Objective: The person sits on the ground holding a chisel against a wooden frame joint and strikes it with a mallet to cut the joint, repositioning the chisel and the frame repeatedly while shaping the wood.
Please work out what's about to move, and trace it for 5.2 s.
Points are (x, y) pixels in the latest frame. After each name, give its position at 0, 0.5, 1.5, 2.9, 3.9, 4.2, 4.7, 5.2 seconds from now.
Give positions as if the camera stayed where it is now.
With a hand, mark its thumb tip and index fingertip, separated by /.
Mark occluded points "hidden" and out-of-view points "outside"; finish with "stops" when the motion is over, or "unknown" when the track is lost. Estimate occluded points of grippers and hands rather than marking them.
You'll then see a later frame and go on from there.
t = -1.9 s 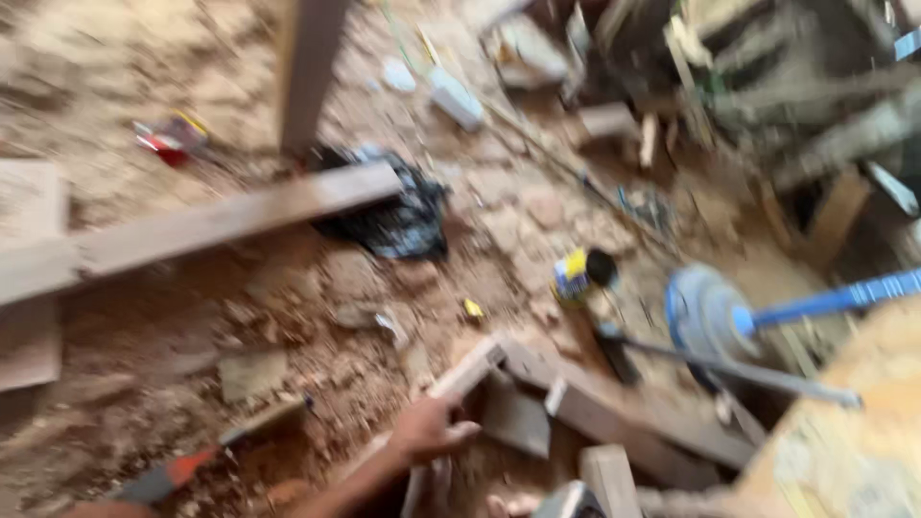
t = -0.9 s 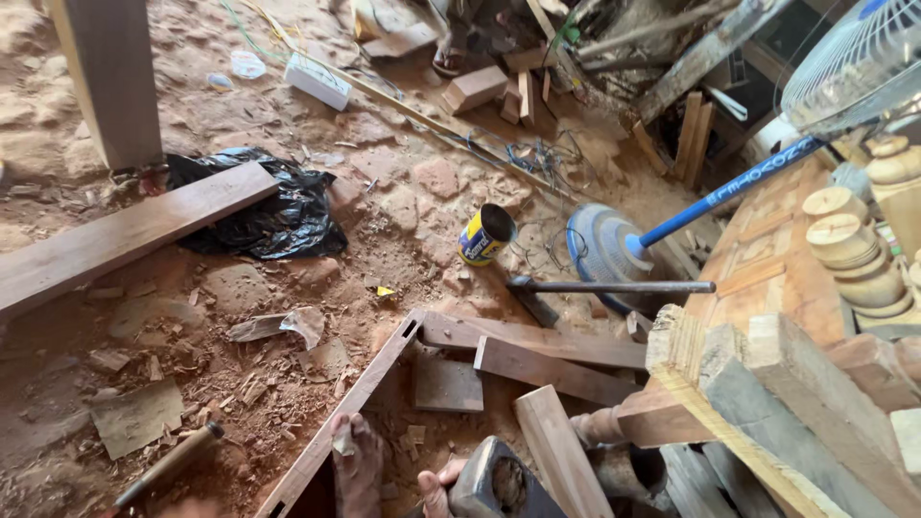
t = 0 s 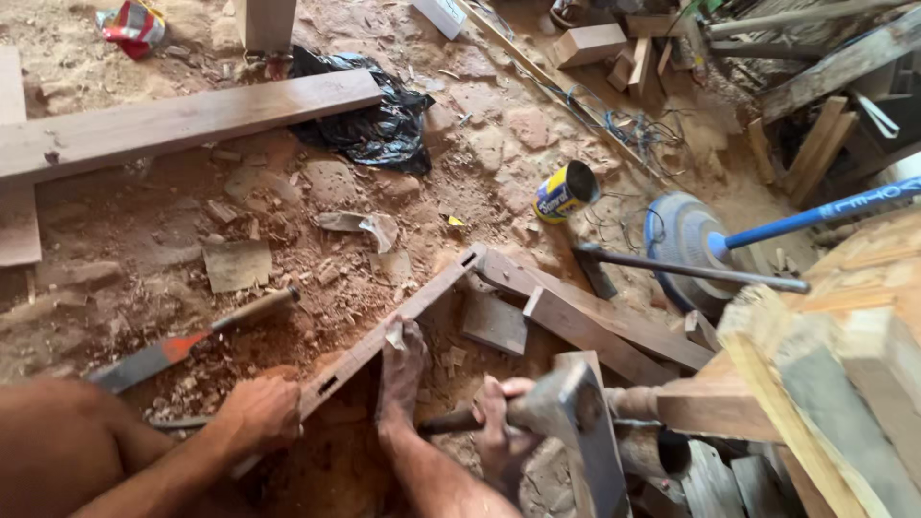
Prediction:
narrow chisel with round wooden handle: (194, 423) (241, 359) (401, 323) (388, 360) hidden hidden hidden hidden
steel-headed adze hammer with dark handle: (554, 413) (544, 419) (545, 421) (558, 389) (425, 371) (515, 377) (526, 389) (538, 403)
left hand: (303, 427)/(283, 415) (339, 360)/(321, 348) (429, 338)/(409, 335) (401, 385)/(400, 371) (383, 376)/(403, 351) (414, 352)/(399, 351) (413, 333)/(405, 326) (448, 295)/(436, 273)
right hand: (490, 384)/(510, 387) (478, 392)/(505, 390) (488, 402)/(508, 399) (457, 389)/(471, 373) (414, 374)/(428, 365) (466, 353)/(477, 346) (531, 342)/(538, 337) (504, 340)/(508, 334)

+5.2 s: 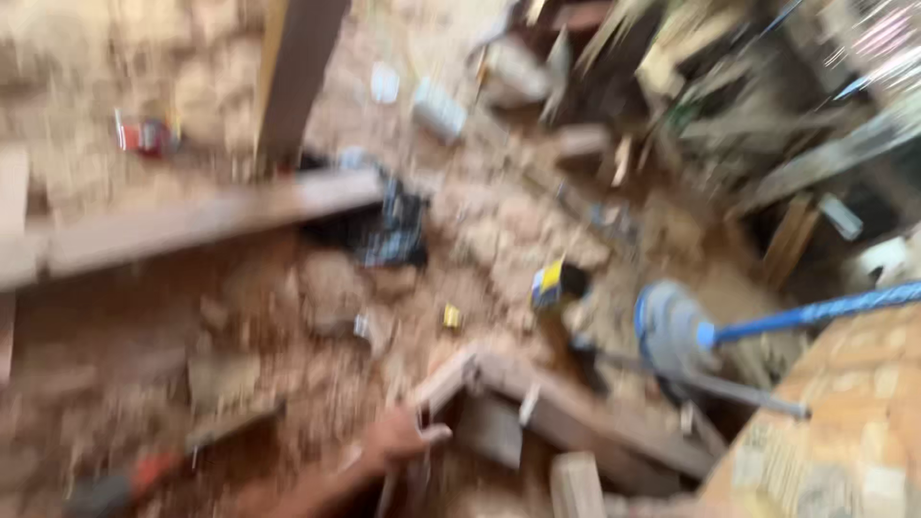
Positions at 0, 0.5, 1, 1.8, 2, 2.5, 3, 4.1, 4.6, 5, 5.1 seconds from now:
narrow chisel with round wooden handle: hidden (372, 479) (413, 466) (418, 466) (412, 480) (396, 502) (384, 511) hidden (407, 451) (395, 491) (402, 478)
steel-headed adze hammer with dark handle: outside outside outside outside outside outside (459, 517) outside outside outside outside
left hand: (449, 429)/(436, 400) (415, 503)/(394, 489) (442, 498)/(420, 487) (442, 494)/(417, 487) (437, 507)/(416, 494) outside outside (447, 455)/(427, 447) (443, 478)/(433, 464) outside/(398, 513) (434, 512)/(405, 499)
right hand: (508, 479)/(511, 470) outside outside outside outside outside outside outside outside/(504, 509) outside outside

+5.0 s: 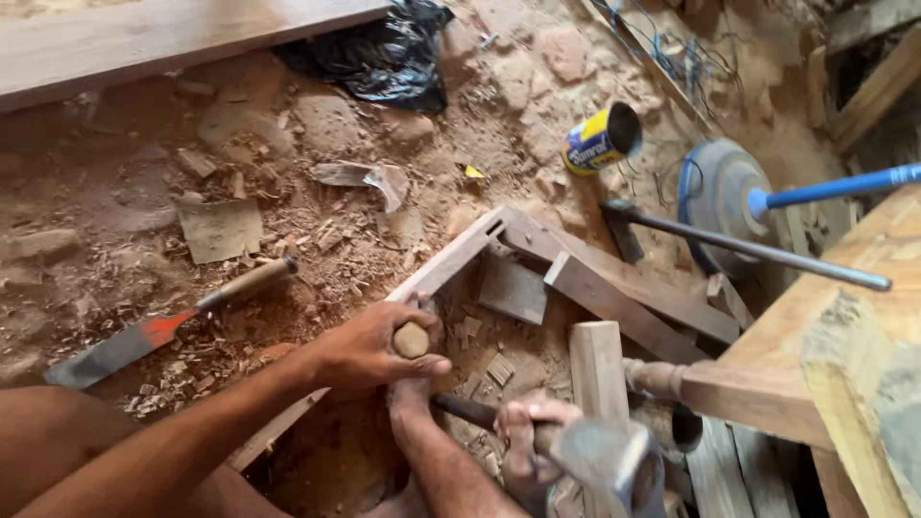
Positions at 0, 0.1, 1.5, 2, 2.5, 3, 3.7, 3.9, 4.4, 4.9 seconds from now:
narrow chisel with round wooden handle: (410, 341) (417, 329) (431, 339) (418, 355) hidden hidden hidden hidden hidden (406, 344)
steel-headed adze hammer with dark handle: (593, 453) (592, 457) (635, 440) (599, 407) (473, 357) (455, 358) (532, 400) (549, 391) (571, 398) (592, 454)
left hand: (442, 375)/(414, 360) (452, 362)/(421, 348) (458, 363)/(430, 350) (427, 383)/(435, 356) (424, 383)/(436, 359) (406, 389)/(432, 360) (437, 366)/(424, 357) (382, 396)/(360, 406) (398, 349)/(397, 351) (465, 331)/(448, 321)
right hand: (514, 413)/(536, 408) (514, 410)/(539, 408) (550, 442)/(561, 402) (484, 399)/(499, 380) (451, 392)/(464, 374) (460, 390)/(460, 363) (458, 391)/(476, 375) (478, 388)/(495, 388) (505, 382)/(524, 391) (519, 415)/(531, 414)

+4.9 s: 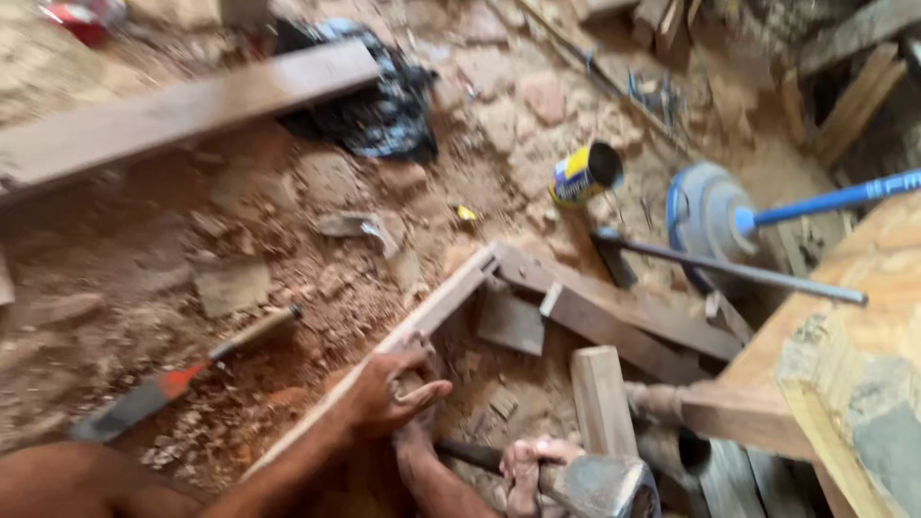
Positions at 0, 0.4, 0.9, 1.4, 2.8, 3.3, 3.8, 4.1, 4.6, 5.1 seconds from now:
narrow chisel with round wooden handle: (406, 386) (434, 342) (374, 425) (232, 399) (439, 379) (430, 372) (413, 395) (423, 385) (411, 390) (403, 390)
steel-headed adze hammer with dark handle: (594, 485) (611, 501) (615, 500) (595, 501) (607, 508) (609, 495) (542, 438) (723, 456) (714, 461) (513, 407)
left hand: (460, 371)/(445, 361) (455, 340)/(443, 319) (414, 420)/(400, 418) (328, 444)/(309, 408) (467, 399)/(450, 378) (455, 396)/(433, 388) (430, 418)/(430, 396) (441, 416)/(435, 390) (419, 423)/(420, 403) (412, 422)/(430, 401)
right hand: (521, 449)/(533, 448) (508, 430)/(525, 422) (413, 347)/(413, 315) (404, 343)/(415, 312) (529, 464)/(550, 461) (535, 454)/(555, 449) (482, 431)/(494, 414) (625, 468)/(629, 425) (548, 449)/(556, 410) (449, 423)/(464, 402)

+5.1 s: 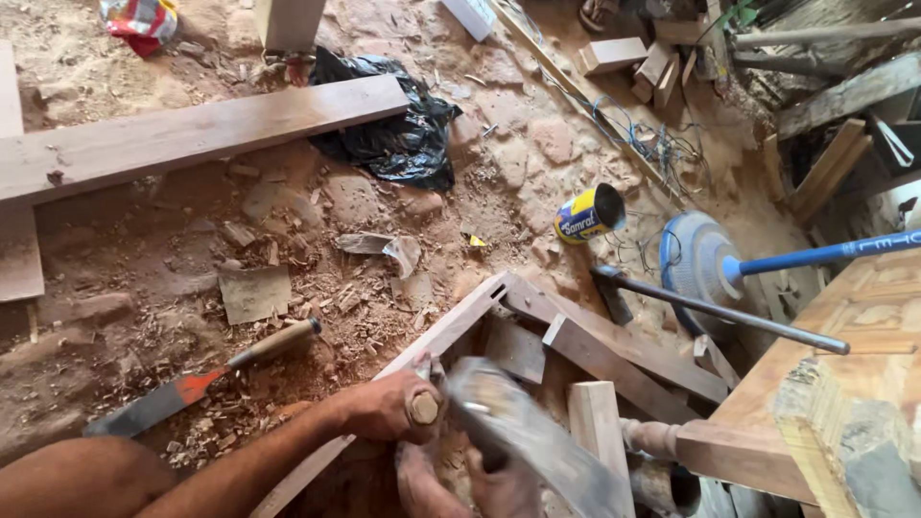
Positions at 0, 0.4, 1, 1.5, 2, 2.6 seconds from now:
narrow chisel with round wooden handle: (422, 407) (429, 393) (440, 374) (449, 358) (410, 405) (443, 375)
steel-headed adze hammer with dark handle: (521, 432) (541, 451) (559, 433) (549, 453) (560, 485) (604, 503)
left hand: (430, 439)/(446, 419) (463, 402)/(443, 401) (459, 373)/(443, 375) (489, 360)/(468, 347) (455, 398)/(440, 394) (476, 400)/(457, 384)
right hand: (459, 444)/(474, 424) (474, 429)/(487, 429) (499, 413)/(508, 425) (490, 420)/(501, 435) (509, 437)/(525, 447) (527, 459)/(552, 461)

